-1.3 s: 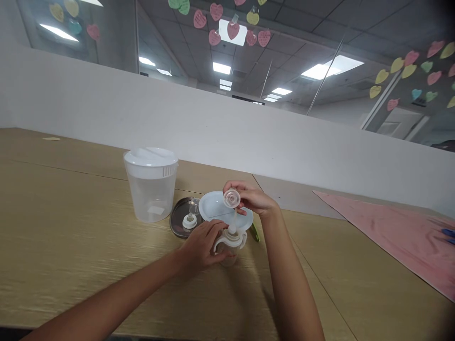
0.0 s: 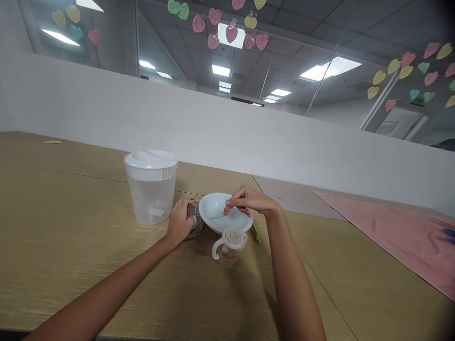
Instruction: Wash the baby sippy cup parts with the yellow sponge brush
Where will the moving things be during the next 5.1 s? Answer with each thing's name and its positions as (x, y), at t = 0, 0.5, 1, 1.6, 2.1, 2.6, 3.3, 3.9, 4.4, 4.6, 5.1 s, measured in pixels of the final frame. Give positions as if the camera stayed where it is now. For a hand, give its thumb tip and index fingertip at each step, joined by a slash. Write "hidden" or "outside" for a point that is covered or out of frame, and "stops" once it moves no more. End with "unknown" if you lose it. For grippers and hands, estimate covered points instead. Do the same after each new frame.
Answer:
clear sippy cup with white handles: (230, 246) (230, 246) (231, 246) (231, 244) (227, 244) (225, 246) (225, 188) (221, 186) (228, 192) (223, 189) (220, 182)
clear spout with straw: (229, 207) (236, 203) (245, 198) (205, 191) (182, 207) hidden hidden hidden hidden hidden hidden
yellow sponge brush with green handle: (255, 230) (255, 230) (255, 230) (255, 230) (255, 230) (255, 230) (272, 206) (259, 194) (257, 201) (252, 198) (256, 207)
left hand: (189, 216)/(194, 209) (215, 237)/(217, 226) (231, 254)/(232, 231) (233, 255)/(232, 231) (234, 256)/(234, 230) (234, 257)/(233, 231) (230, 193)/(229, 178) (225, 192)/(229, 176) (236, 201)/(247, 188) (230, 196)/(243, 188) (224, 192)/(237, 192)
right hand: (228, 202)/(227, 211) (250, 203)/(245, 209) (251, 178)/(248, 179) (202, 177)/(204, 178) (180, 205)/(179, 207) unknown

